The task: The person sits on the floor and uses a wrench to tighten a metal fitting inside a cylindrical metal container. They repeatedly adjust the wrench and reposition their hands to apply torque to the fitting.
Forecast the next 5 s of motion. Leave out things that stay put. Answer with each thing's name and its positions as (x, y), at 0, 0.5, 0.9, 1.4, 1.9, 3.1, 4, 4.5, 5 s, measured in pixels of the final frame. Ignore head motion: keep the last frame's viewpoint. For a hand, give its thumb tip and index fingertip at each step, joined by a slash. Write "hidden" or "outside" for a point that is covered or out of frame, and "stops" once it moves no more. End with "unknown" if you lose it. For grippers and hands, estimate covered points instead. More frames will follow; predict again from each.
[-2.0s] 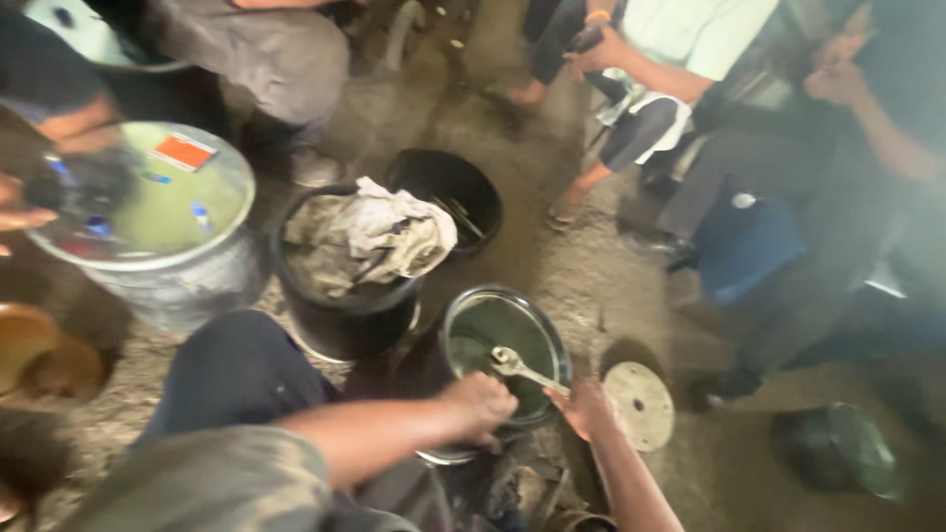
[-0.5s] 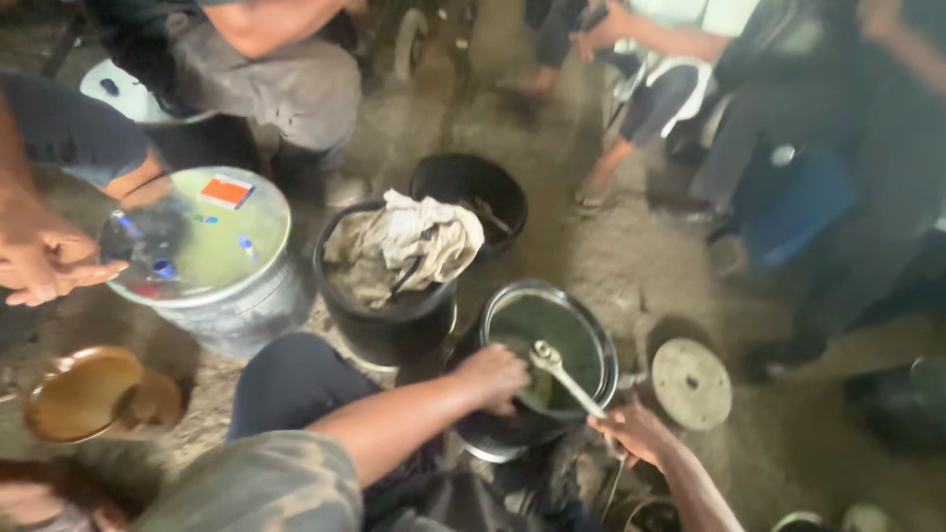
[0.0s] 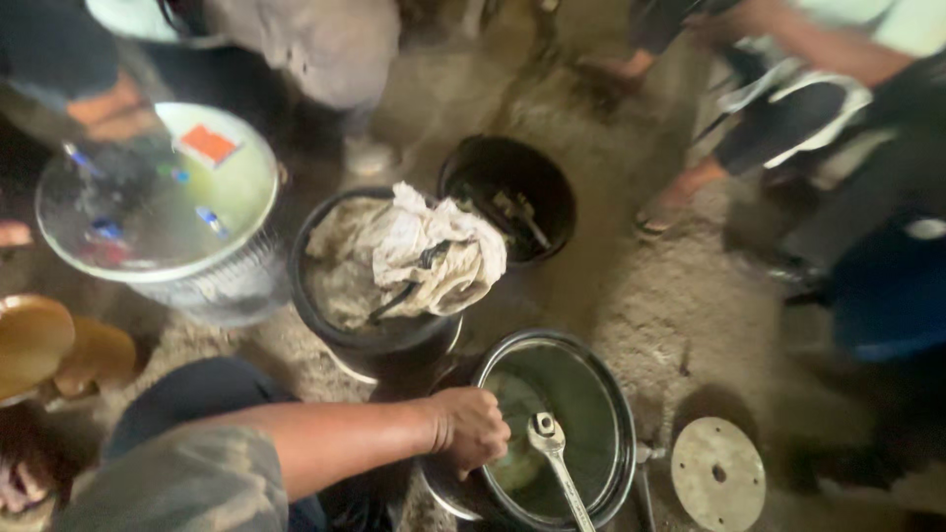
silver open-ended wrench: (568, 485) (551, 506) (503, 453) (518, 461) (559, 416) (557, 426) (546, 428) (550, 426) (565, 417)
left hand: (462, 475)/(474, 451) (465, 478)/(471, 461) (485, 472)/(477, 459) (469, 450)/(480, 423) (485, 450)/(474, 416) (487, 459)/(482, 419) (494, 467)/(487, 429) (498, 468)/(490, 430) (515, 466)/(500, 429)
right hand: (557, 467)/(552, 502) (520, 507)/outside (498, 458)/(481, 479) (505, 491)/(492, 490) (576, 449)/(582, 431) (560, 457)/(571, 455) (547, 456)/(552, 451) (555, 454)/(567, 440) (567, 455)/(587, 446)

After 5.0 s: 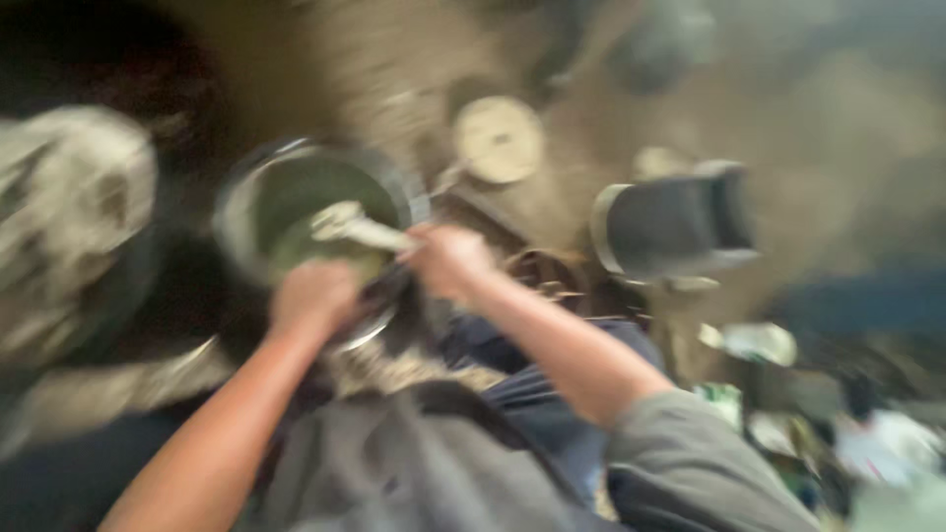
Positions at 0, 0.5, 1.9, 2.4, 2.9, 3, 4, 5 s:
silver open-ended wrench: (375, 235) (370, 238) (389, 261) (406, 258) (399, 256) (389, 260) (363, 296) (353, 267)
left hand: (382, 307)/(345, 299) (355, 303)/(330, 290) (370, 331)/(350, 314) (329, 330)/(335, 309) (330, 298)/(319, 305) (330, 293)/(317, 300) (276, 312)/(272, 301) (268, 268)/(287, 249)
right hand: (404, 257)/(412, 234) (395, 259)/(405, 265) (415, 276)/(421, 293) (425, 284)/(446, 299) (426, 288)/(440, 290) (417, 295)/(430, 296) (357, 323)/(371, 345) (341, 318)/(329, 353)

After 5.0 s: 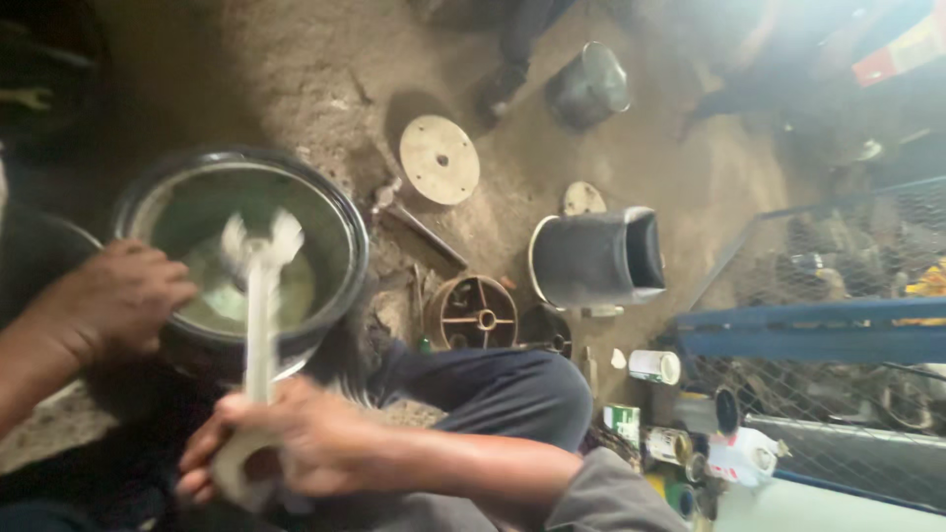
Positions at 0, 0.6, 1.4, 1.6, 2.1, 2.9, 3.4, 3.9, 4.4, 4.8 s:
silver open-ended wrench: (260, 340) (334, 265) (305, 260) (304, 267) (286, 268) (260, 303) (300, 317) (304, 333) (305, 346) (348, 274)
left hand: (151, 332)/(178, 306) (268, 392)/(202, 372) (284, 390)/(221, 370) (288, 398)/(231, 370) (313, 357)/(279, 350) (301, 325)/(289, 325) (265, 391)/(243, 369) (260, 393)/(237, 379) (281, 393)/(235, 368) (285, 388)/(239, 368)
right hand: (245, 405)/(230, 447) (354, 281)/(393, 267) (315, 269)/(348, 252) (322, 280)/(364, 250) (299, 280)/(343, 252) (283, 321)/(320, 304) (321, 330)/(355, 327) (308, 349)/(347, 349) (332, 360)/(354, 341) (365, 288)/(391, 257)

